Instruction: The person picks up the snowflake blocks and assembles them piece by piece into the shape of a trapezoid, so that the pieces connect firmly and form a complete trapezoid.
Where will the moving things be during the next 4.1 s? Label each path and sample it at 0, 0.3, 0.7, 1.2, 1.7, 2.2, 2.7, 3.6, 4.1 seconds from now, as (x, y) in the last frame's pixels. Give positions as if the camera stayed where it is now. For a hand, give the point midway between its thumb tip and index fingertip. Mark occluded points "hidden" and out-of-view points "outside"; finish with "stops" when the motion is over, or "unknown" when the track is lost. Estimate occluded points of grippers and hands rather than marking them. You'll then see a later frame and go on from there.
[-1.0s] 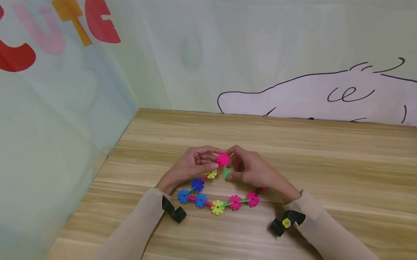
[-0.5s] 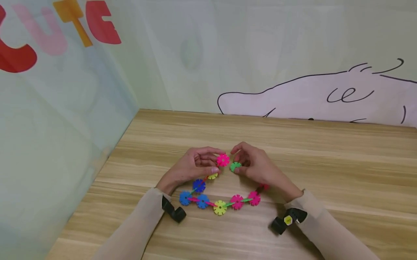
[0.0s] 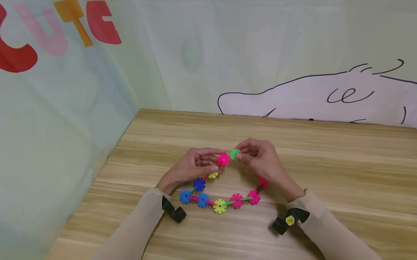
multicolored snowflake block chain: (220, 205) (219, 205) (218, 205) (216, 206) (216, 205) (217, 205) (214, 210) (212, 216) (210, 217)
green snowflake block: (235, 155) (234, 153) (233, 154) (230, 157) (229, 157) (231, 157) (233, 160) (236, 166) (233, 165)
left hand: (214, 160) (214, 160) (215, 161) (213, 162) (213, 161) (215, 162) (217, 165) (220, 171) (219, 169)
right hand: (228, 153) (228, 153) (227, 155) (224, 160) (226, 156) (258, 159) (253, 163) (233, 155) (229, 154)

